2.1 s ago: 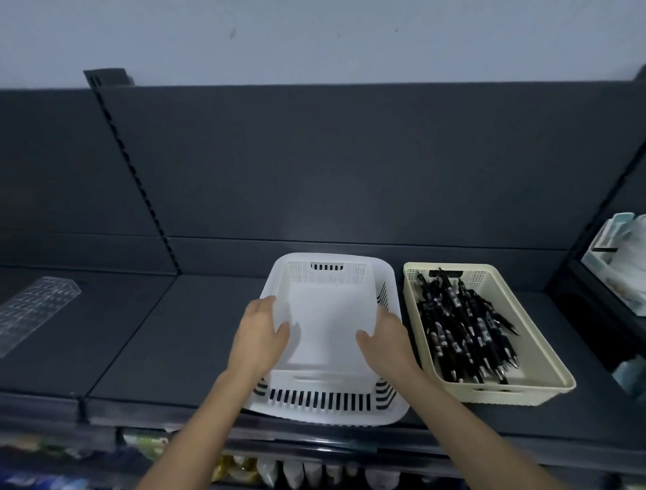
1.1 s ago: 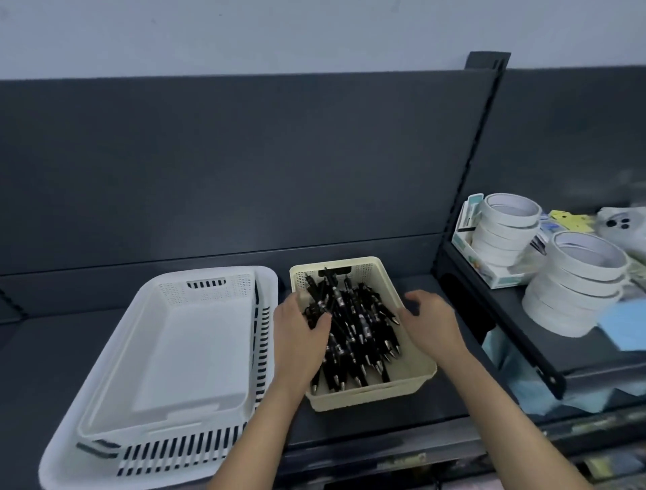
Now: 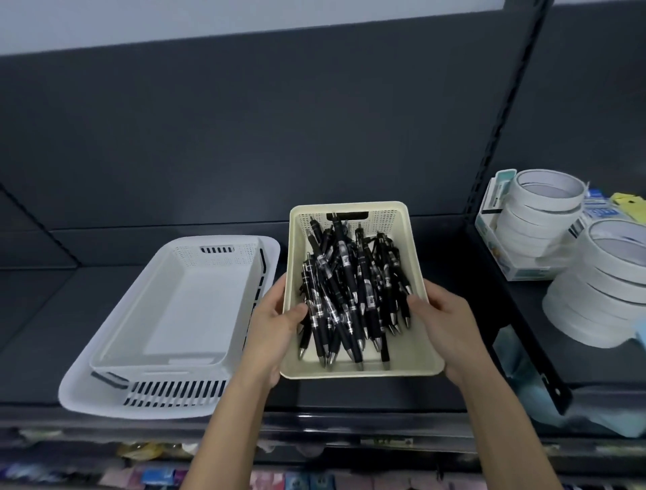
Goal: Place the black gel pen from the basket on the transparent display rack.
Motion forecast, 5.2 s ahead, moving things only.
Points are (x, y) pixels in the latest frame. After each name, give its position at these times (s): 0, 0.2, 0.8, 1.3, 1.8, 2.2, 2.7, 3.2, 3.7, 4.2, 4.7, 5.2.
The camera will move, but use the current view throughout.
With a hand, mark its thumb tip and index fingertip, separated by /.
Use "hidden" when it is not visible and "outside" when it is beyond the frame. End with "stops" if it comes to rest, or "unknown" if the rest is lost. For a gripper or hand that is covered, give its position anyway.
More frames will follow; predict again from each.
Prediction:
cream basket of black pens: (357, 293) (343, 297) (194, 340) outside outside outside outside outside outside outside outside outside
left hand: (308, 304)/(299, 264) (287, 311)/(280, 272) (125, 363)/(125, 320) outside outside outside outside outside outside outside outside outside
right hand: (410, 295)/(393, 277) (398, 301)/(383, 281) (264, 334)/(235, 319) outside outside outside outside outside outside outside outside outside

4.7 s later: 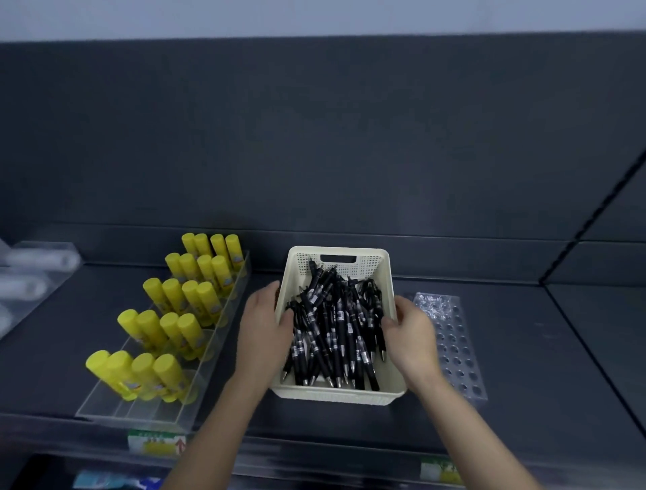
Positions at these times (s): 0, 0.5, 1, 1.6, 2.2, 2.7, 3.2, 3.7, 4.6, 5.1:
bunch of black gel pens: hidden hidden (313, 319) (356, 311) (385, 282) (379, 292) (370, 289) (379, 290) (369, 289) hidden
black gel pen: hidden hidden hidden (390, 278) (404, 295) (451, 263) (430, 281) stops
black gel pen: hidden hidden hidden hidden hidden hidden hidden hidden (454, 262) (436, 279)
left hand: (287, 309)/(280, 282) (329, 333)/(294, 290) (315, 323)/(316, 312) (372, 300)/(382, 298) (404, 274)/(407, 282) (392, 287)/(398, 281) (379, 289)/(388, 281) (386, 296)/(397, 292) (378, 280)/(379, 296) (378, 286)/(393, 286)
right hand: (391, 320)/(380, 305) (391, 320)/(382, 298) (393, 320)/(384, 293) (395, 275)/(389, 272) (428, 289)/(420, 276) (449, 263)/(447, 268) (429, 284)/(431, 288) (424, 286)/(427, 286) (463, 245)/(462, 243) (442, 265)/(441, 261)

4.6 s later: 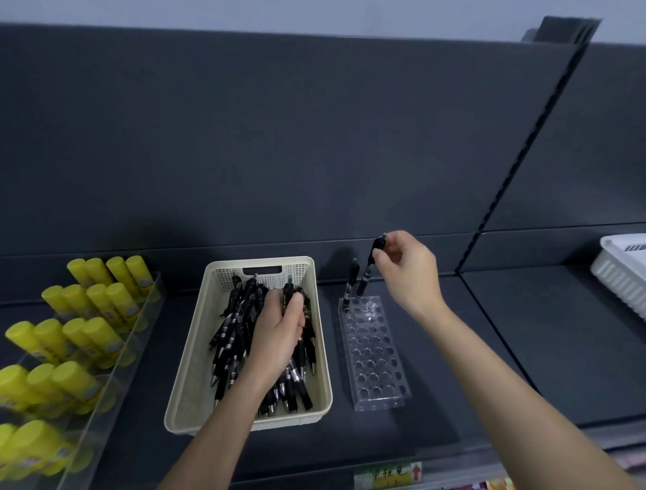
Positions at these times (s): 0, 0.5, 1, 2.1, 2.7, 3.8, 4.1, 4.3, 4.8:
black gel pen: (370, 266) (358, 283) stops
black gel pen: hidden (299, 295) (308, 296) (383, 272) (377, 271) (369, 283) stops
bunch of black gel pens: hidden hidden hidden hidden hidden hidden (245, 320) (251, 315) (246, 299)
left hand: (298, 292)/(301, 309) (299, 298)/(314, 296) (306, 303)/(323, 303) (267, 313)/(240, 301) (263, 320)/(243, 307) (257, 318)/(235, 303) (259, 319)/(245, 322) (262, 315)/(256, 319) (267, 301)/(258, 291)
right hand: (378, 248)/(376, 246) (363, 268)/(362, 264) (356, 279)/(357, 273) (393, 251)/(397, 251) (386, 247)/(389, 247) (327, 308)/(317, 304) (309, 320)/(297, 297) (310, 319)/(298, 298) (298, 311)/(294, 296)

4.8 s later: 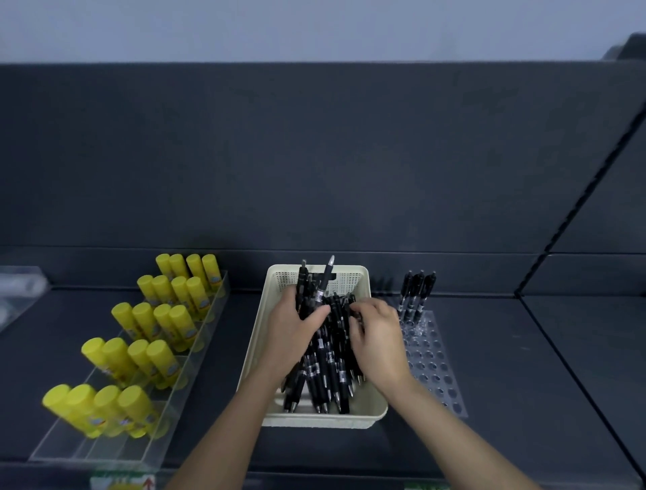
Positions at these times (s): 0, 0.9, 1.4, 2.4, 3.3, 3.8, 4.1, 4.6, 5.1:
bunch of black gel pens: (308, 301) (342, 297) (361, 298) (351, 309) (347, 310) (342, 310) (341, 309) (338, 309) (345, 306)
black gel pen: (325, 280) (428, 309) (491, 285) (444, 294) (453, 285) stops
black gel pen: hidden hidden hidden hidden (389, 300) (430, 282) (417, 293) (411, 302) (411, 301)
left hand: (327, 305)/(319, 295) (354, 303)/(358, 297) (377, 302)/(377, 296) (369, 316)/(364, 295) (375, 313)/(366, 305) (361, 308)/(358, 300) (364, 309)/(356, 298) (359, 304)/(351, 296) (362, 303)/(357, 299)
right hand: (354, 317)/(350, 302) (423, 290)/(418, 280) (465, 288)/(466, 280) (435, 305)/(444, 311) (388, 286)/(389, 293) (440, 272)/(437, 263) (420, 285)/(417, 276) (409, 294)/(413, 286) (409, 295)/(412, 293)

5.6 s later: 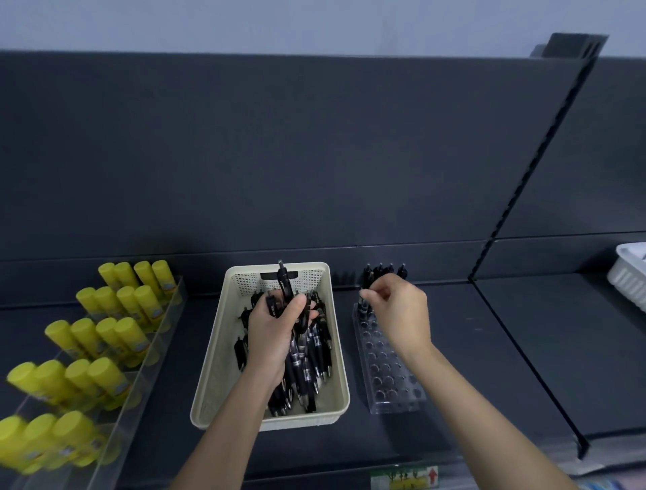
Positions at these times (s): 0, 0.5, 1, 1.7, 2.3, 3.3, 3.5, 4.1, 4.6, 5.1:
bunch of black gel pens: (287, 305) (299, 310) (305, 314) (304, 317) (314, 325) (307, 320) (304, 314) (317, 323) (305, 315) hidden
black gel pen: hidden (315, 319) (379, 277) (375, 294) hidden (376, 297) stops
black gel pen: hidden hidden hidden (320, 294) (347, 300) (394, 281) (388, 296) hidden hidden (386, 299)
black gel pen: hidden hidden hidden hidden hidden hidden hidden (331, 311) (383, 287) (408, 284)
left hand: (307, 295)/(299, 295) (324, 300)/(314, 299) (321, 302)/(319, 309) (318, 314)/(319, 302) (335, 323)/(337, 308) (322, 312)/(323, 308) (316, 304)/(322, 296) (333, 322)/(336, 312) (316, 304)/(327, 311) (318, 307)/(327, 287)
right hand: (365, 288)/(371, 293) (315, 318)/(321, 316) (384, 261)/(394, 265) (378, 282)/(382, 279) (347, 292)/(357, 304) (400, 270)/(400, 270) (396, 285)/(397, 292) (362, 303)/(363, 304) (394, 266)/(392, 273) (415, 267)/(414, 264)

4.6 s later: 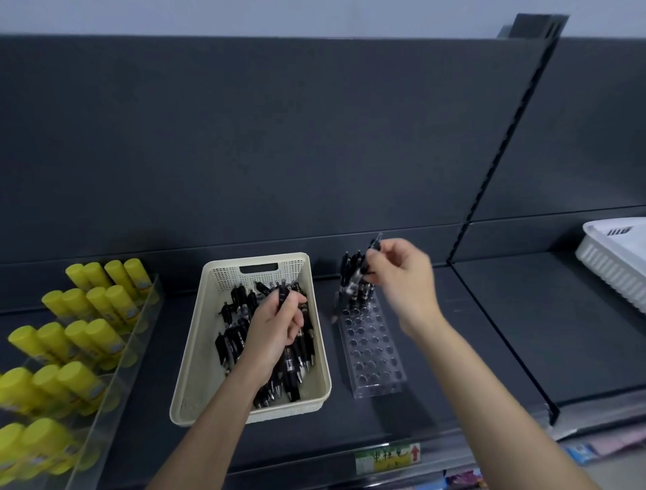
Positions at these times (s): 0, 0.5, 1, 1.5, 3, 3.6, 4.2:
black gel pen: (360, 273) (385, 269) (382, 270) (378, 282) hidden hidden (372, 284)
black gel pen: hidden (295, 302) (291, 300) (302, 292) (351, 284) (347, 290) (343, 295)
left hand: (294, 294)/(306, 300) (297, 297)/(305, 276) (298, 307)/(302, 303) (306, 306)/(307, 283) (261, 333)/(243, 312) (254, 342)/(236, 333) (266, 353)/(255, 353)
right hand: (370, 252)/(369, 259) (392, 252)/(391, 249) (390, 253)/(389, 253) (382, 276)/(384, 270) (357, 270)/(369, 285) (330, 301)/(332, 296) (315, 324)/(313, 292)

